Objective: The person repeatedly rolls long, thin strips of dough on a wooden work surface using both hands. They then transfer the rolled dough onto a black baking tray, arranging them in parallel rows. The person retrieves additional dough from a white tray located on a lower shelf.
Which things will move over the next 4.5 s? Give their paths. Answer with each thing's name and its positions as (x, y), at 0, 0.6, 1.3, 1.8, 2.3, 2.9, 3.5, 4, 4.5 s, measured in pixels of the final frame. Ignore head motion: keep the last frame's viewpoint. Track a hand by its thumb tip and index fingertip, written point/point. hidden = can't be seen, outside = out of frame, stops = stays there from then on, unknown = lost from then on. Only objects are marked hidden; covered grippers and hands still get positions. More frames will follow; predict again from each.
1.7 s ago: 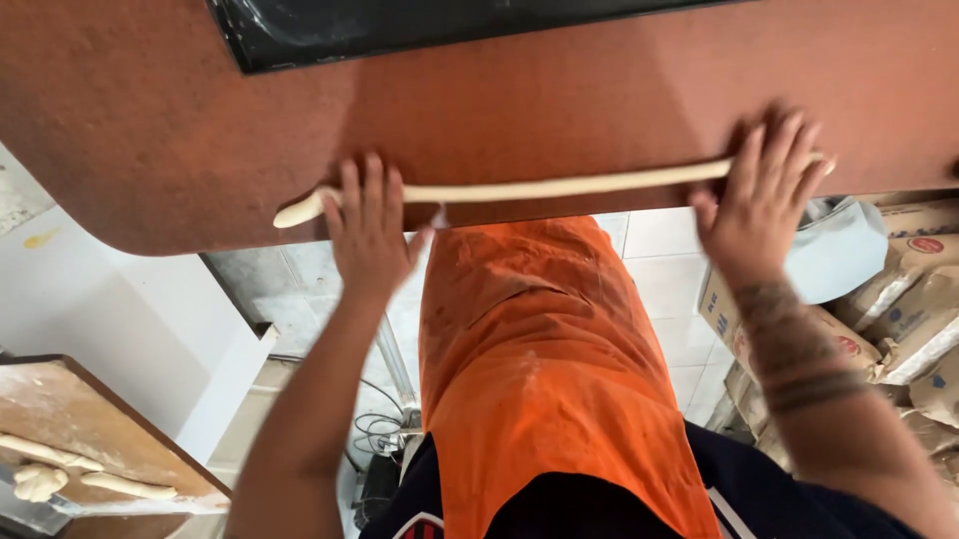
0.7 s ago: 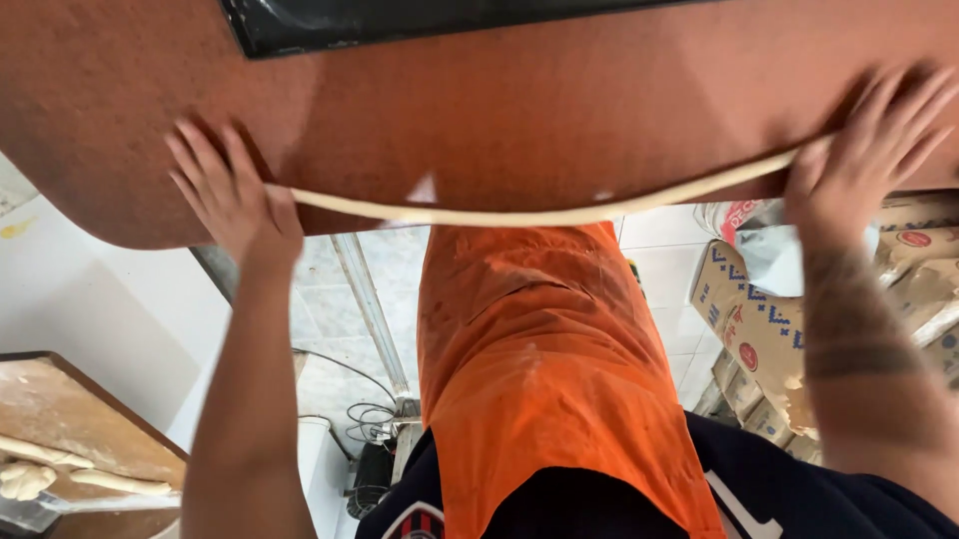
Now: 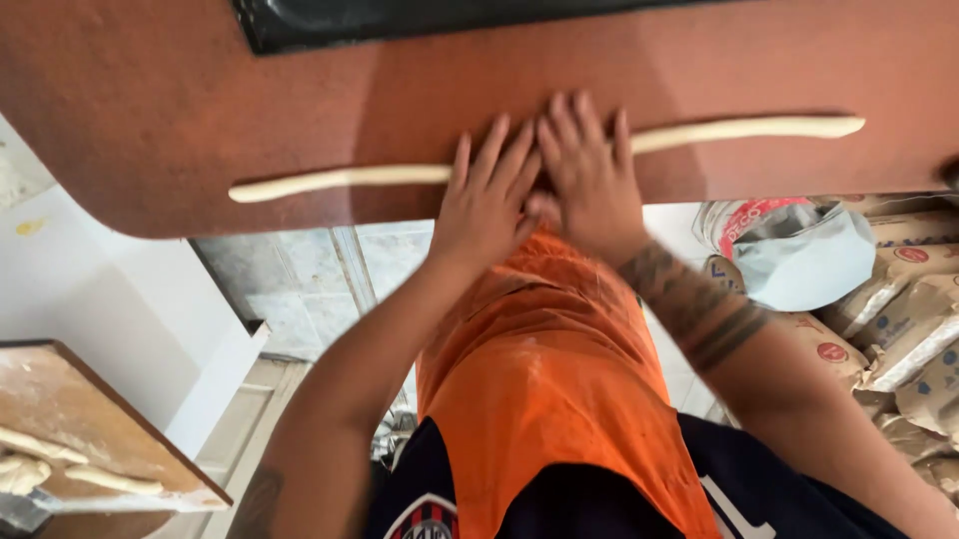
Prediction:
long thin dough strip: (547, 157) (543, 165) (566, 167) (573, 174) (565, 127) (514, 173) (488, 167) outside outside
left hand: (548, 204)/(542, 142) (486, 200)/(466, 132) (452, 203)/(417, 138) (413, 191)/(369, 128) (345, 203)/(305, 150) (276, 203)/(251, 159) (282, 203)/(278, 188) outside outside
right hand: (522, 203)/(538, 121) (627, 176)/(675, 105) (789, 150)/(842, 84) (804, 180)/(867, 109) unknown

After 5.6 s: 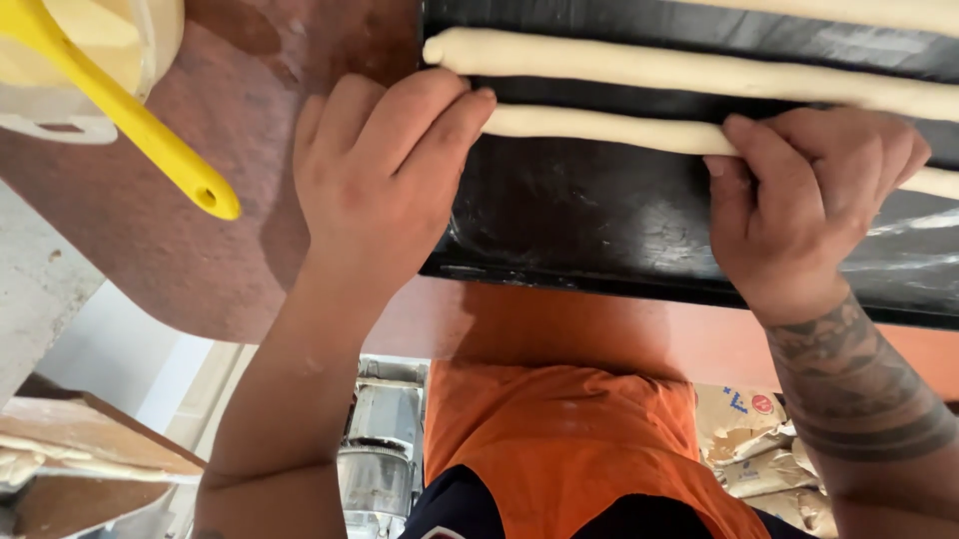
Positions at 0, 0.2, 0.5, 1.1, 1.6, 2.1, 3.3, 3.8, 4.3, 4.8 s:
long thin dough strip: (704, 139) (704, 134) (706, 135) (729, 144) (746, 149) (864, 169) outside outside outside outside
left hand: (454, 80)/(480, 102) (480, 88)/(474, 106) (454, 100)/(467, 115) (538, 81)/(548, 110) (557, 169)/(554, 126) (563, 226)/(554, 144) outside outside outside outside
right hand: (719, 158)/(733, 127) (716, 155)/(728, 109) (722, 154)/(729, 116) (654, 162)/(674, 103) (639, 168)/(650, 116) (699, 239)/(709, 194) outside outside outside outside

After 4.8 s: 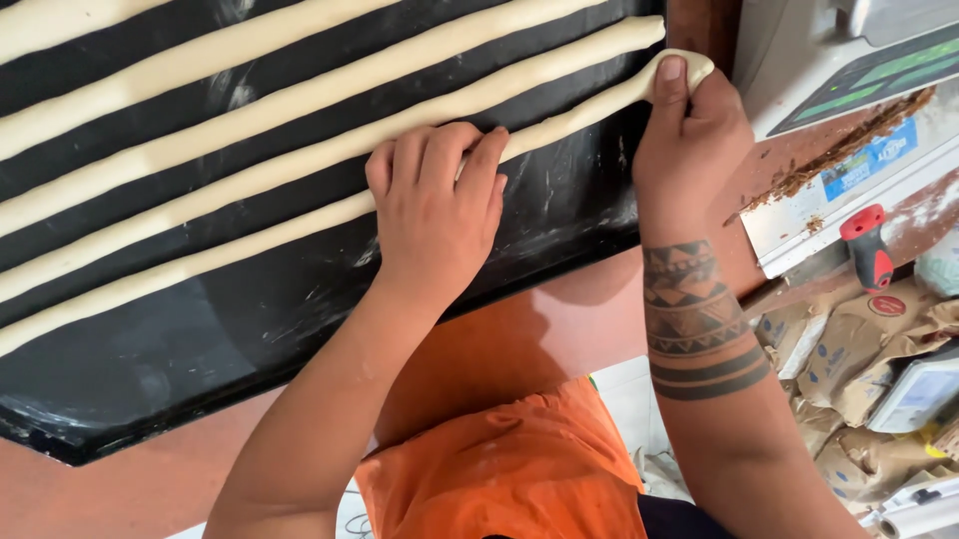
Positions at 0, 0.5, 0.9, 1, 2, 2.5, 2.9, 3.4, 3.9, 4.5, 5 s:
long thin dough strip: (364, 204) (337, 215) (324, 220) (324, 220) (329, 216) (332, 212) (320, 218) (325, 216) (313, 214) (288, 229) (328, 215)
small dough scrap: hidden (828, 104) (691, 265) (673, 275) hidden hidden hidden (688, 216) stops
left hand: (491, 161)/(499, 137) (497, 173)/(500, 140) (502, 172)/(502, 133) (502, 173)/(502, 133) (561, 108)/(579, 113) (558, 91)/(575, 88) (580, 189)/(599, 135) (449, 246)/(409, 174) (316, 272)/(249, 219) (383, 253)/(329, 192) (352, 276)/(289, 229)
right hand: (684, 61)/(673, 101) (823, 100)/(789, 109) (695, 258)/(697, 259) (671, 267)/(685, 265) (629, 125)/(645, 78) (646, 88)/(643, 61) (641, 117)/(640, 87) (443, 251)/(469, 143) (408, 240)/(447, 133) (462, 214)/(520, 117) (424, 265)/(455, 155)

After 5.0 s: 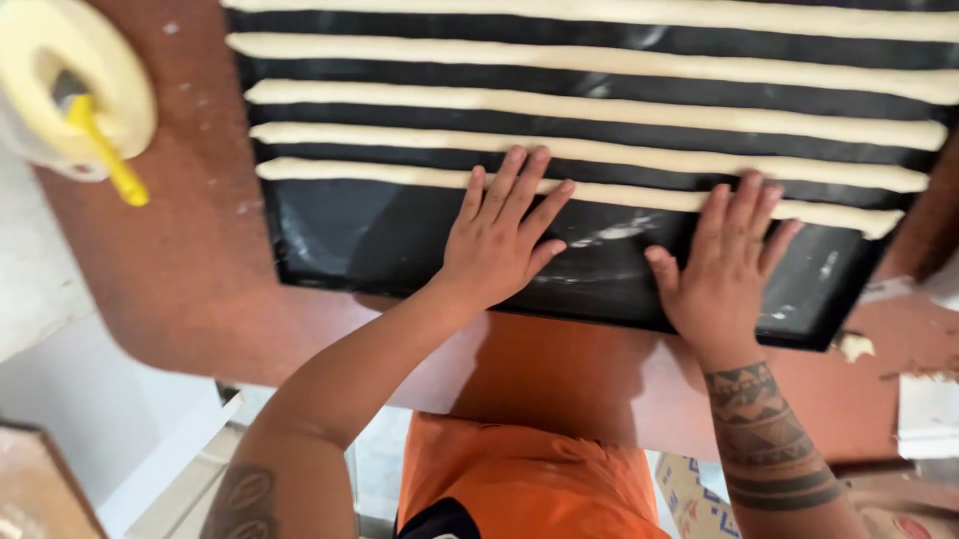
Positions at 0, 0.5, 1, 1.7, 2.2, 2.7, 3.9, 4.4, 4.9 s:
long thin dough strip: (580, 192) (549, 176) stops
small dough scrap: (856, 347) (856, 347) (595, 413) (280, 494) hidden hidden hidden hidden hidden
left hand: (569, 243)/(568, 182) (466, 323)/(435, 264) (410, 444)/(399, 391) outside outside/(539, 523) outside outside outside outside
right hand: (651, 255)/(723, 188) (776, 362)/(799, 353) (827, 368)/(807, 381) (277, 518)/(268, 492) (377, 464)/(369, 438) (367, 391)/(387, 374) outside outside outside

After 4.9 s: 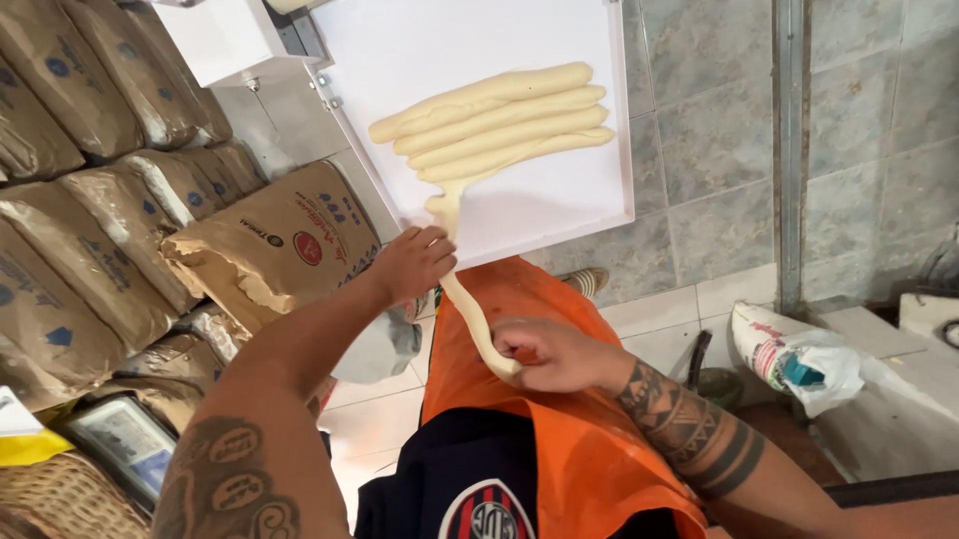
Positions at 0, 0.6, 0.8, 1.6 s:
short thick dough strip: (468, 307) (564, 285) (704, 367) outside
left hand: (449, 259)/(450, 254) (440, 268)/(440, 251) (554, 292)/(571, 280) (840, 518)/(826, 523)
right hand: (503, 380)/(510, 364) (632, 387)/(631, 375) (732, 473)/(724, 464) outside

